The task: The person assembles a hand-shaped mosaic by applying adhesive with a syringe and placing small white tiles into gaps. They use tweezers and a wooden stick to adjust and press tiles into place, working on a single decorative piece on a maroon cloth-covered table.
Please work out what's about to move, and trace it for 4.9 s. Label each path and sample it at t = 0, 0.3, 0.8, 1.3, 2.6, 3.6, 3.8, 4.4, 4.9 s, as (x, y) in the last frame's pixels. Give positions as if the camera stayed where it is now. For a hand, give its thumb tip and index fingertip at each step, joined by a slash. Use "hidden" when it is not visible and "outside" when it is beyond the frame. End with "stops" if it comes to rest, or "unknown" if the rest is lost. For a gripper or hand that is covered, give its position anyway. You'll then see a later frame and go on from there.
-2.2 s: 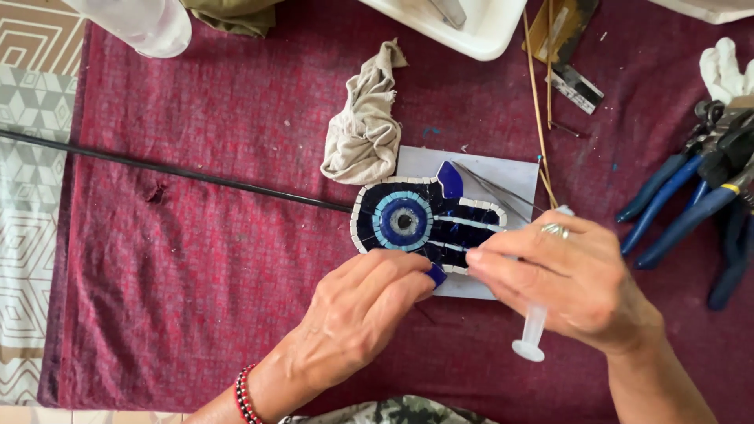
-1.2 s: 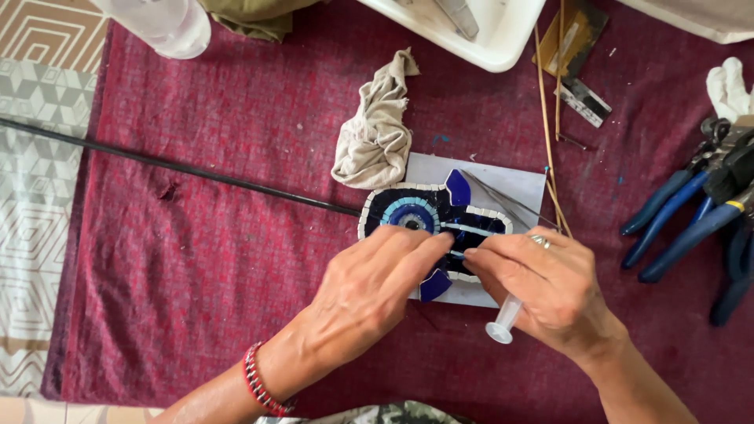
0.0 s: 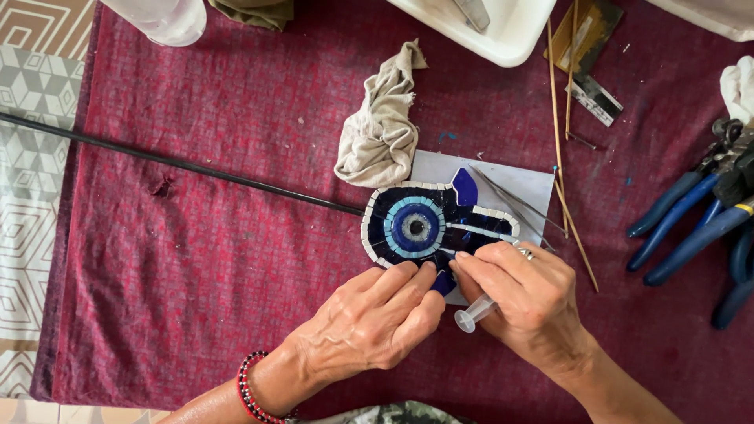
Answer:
clear plastic syringe: (497, 297) (501, 300) (509, 298) (504, 297) (528, 270) (506, 273) (506, 272) (622, 282) (510, 305)
left hand: (432, 306)/(429, 300) (435, 305)/(428, 300) (436, 303)/(429, 298) (433, 304)/(429, 298) (408, 287)/(438, 254) (375, 268)/(405, 240) stops
right hand: (455, 261)/(460, 261) (457, 265)/(463, 257) (455, 268)/(466, 272) (460, 280)/(451, 256) (488, 243)/(488, 231) (472, 236)/(471, 231) (475, 234)/(472, 228) (563, 220)/(573, 211) (466, 275)/(461, 260)

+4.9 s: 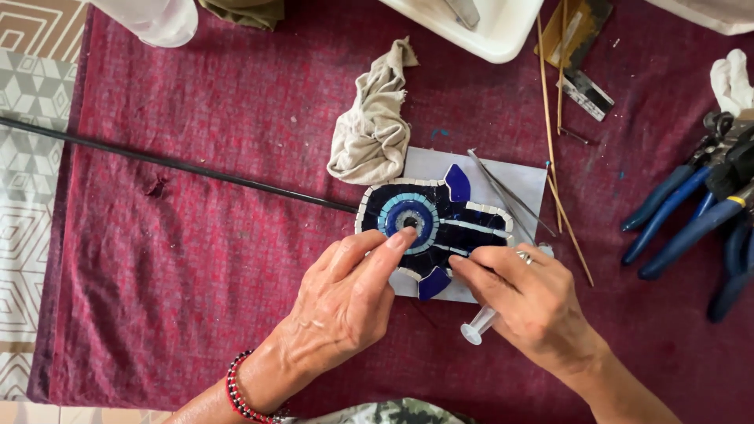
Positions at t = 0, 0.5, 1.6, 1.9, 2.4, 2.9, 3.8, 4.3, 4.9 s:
clear plastic syringe: (504, 300) (495, 296) (512, 301) (510, 298) (508, 292) (535, 300) (494, 296) (507, 296) (512, 341)
left hand: (366, 262)/(400, 235) (375, 266)/(398, 243) (381, 265)/(404, 242) (383, 265)/(403, 242) (387, 267)/(406, 243) (386, 268)/(410, 249) (415, 286)/(440, 260) (413, 284)/(436, 258) (427, 316)/(432, 305)
right hand: (460, 270)/(455, 256) (453, 266)/(452, 252) (455, 287)/(453, 268) (458, 281)/(451, 262) (454, 271)/(447, 256) (482, 283)/(474, 259) (456, 264)/(467, 278) (463, 276)/(454, 255) (477, 300)/(469, 286)

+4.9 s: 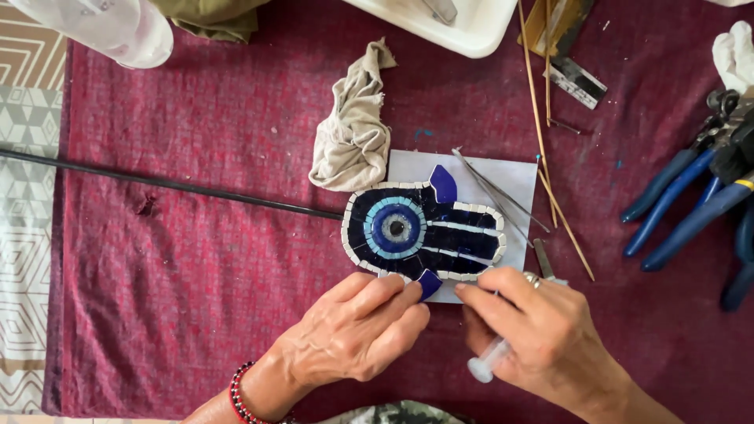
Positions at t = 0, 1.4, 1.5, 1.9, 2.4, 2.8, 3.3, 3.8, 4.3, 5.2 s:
clear plastic syringe: (509, 339) (471, 317) (471, 318) (481, 325) (593, 203) (519, 159) (511, 155) (550, 119) stops
flat metal blade tool: (545, 266) (545, 266) (545, 266) (545, 266) (545, 266) (545, 266) (545, 266) (554, 270) (489, 283) (439, 267)
left hand: (413, 320)/(418, 308) (415, 320)/(404, 322) (415, 321)/(405, 321) (413, 324)/(411, 318) (411, 301)/(425, 290) (420, 292)/(422, 290) (415, 295)/(420, 289) (431, 308)/(429, 293) (424, 300)/(425, 283) (411, 301)/(423, 283)
right hand: (468, 301)/(458, 287) (456, 319)/(438, 271) (455, 323)/(437, 273) (465, 337)/(444, 293) (573, 221)/(587, 164) (495, 164)/(504, 125) (533, 190)/(538, 168) (565, 288)/(564, 258) (470, 274)/(471, 281) (463, 256)/(457, 263)

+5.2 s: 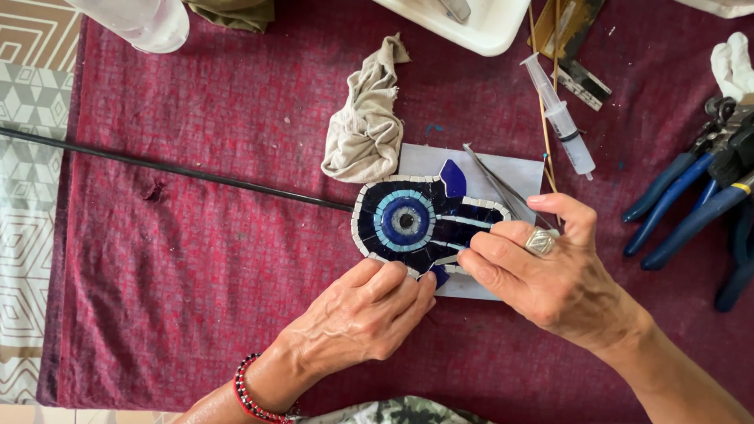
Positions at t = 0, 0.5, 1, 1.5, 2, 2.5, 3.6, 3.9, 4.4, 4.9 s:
clear plastic syringe: (557, 115) (557, 115) (557, 115) (557, 115) (557, 115) (557, 115) (527, 258) (518, 259) (524, 260) (544, 274)
flat metal blade tool: (450, 260) (448, 260) (472, 254) (503, 252) (538, 279) (532, 283) stops
left hand: (421, 295)/(433, 278) (423, 295)/(433, 278) (432, 285)/(439, 271) (446, 291)/(434, 285) (425, 264)/(438, 252) (408, 257)/(427, 252) (395, 295)/(406, 281) (395, 291)/(405, 278) (398, 292)/(410, 277) (421, 265)/(430, 267)
right hand: (473, 251)/(466, 258) (474, 241)/(469, 254) (485, 236)/(473, 247) (478, 245)/(473, 248) (525, 280)/(525, 255) (555, 151)/(578, 104) (614, 241)/(508, 271) (588, 246)/(496, 267) (642, 260)/(506, 267) (551, 299)/(515, 240)

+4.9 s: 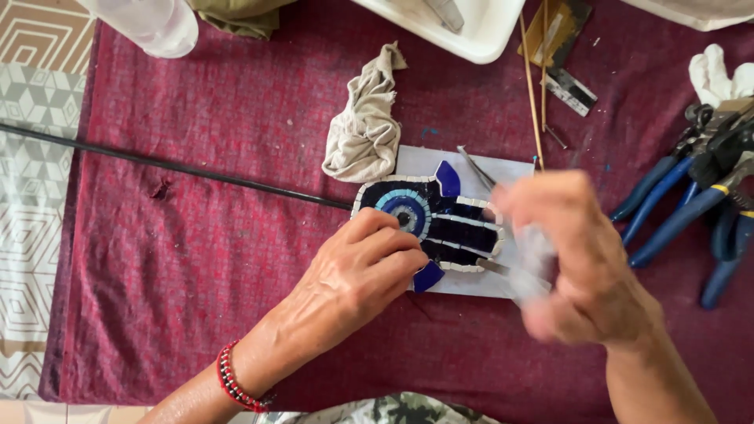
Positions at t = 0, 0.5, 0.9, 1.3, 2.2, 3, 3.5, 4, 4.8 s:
clear plastic syringe: (530, 261) (505, 154) (502, 165) stops
left hand: (416, 259)/(425, 261) (410, 263)/(418, 255) (446, 264)/(438, 265) (449, 270)/(434, 269) (446, 268)/(441, 260) (418, 257)/(451, 234) (431, 268)/(472, 258) (422, 260)/(456, 239) (432, 270)/(466, 258)
right hand: (537, 286)/(504, 232) (493, 160)/(491, 144) (490, 163)/(497, 130) (486, 170)/(499, 133) (486, 299)/(492, 281) (441, 300)/(441, 263) (439, 296)/(440, 263) (432, 283)/(436, 252) (543, 259)/(529, 246)

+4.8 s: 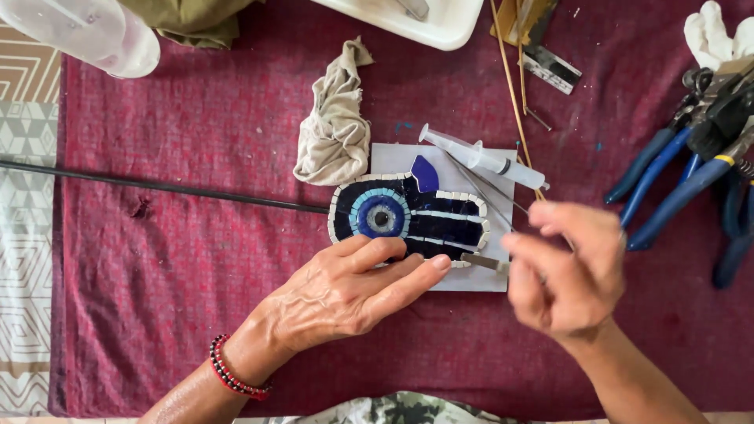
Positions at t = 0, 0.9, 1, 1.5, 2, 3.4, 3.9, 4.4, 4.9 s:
small dark blue glass tile: hidden hidden hidden (437, 272) (425, 275) (414, 277) (418, 275) (419, 287) (414, 299)
left hand: (407, 273)/(439, 258) (348, 232)/(358, 206) (360, 242)/(373, 218) (423, 273)/(430, 232) (413, 274)/(410, 231) (402, 276)/(404, 239) (408, 276)/(401, 236) (405, 287)/(407, 242) (404, 295)/(405, 254)
right hand: (523, 253)/(508, 240) (449, 237)/(448, 230) (448, 238)/(447, 228) (437, 275)/(447, 258) (446, 285)/(449, 256) (420, 284)/(417, 268) (423, 281)/(420, 265) (424, 299)/(426, 270) (424, 316)/(426, 287)

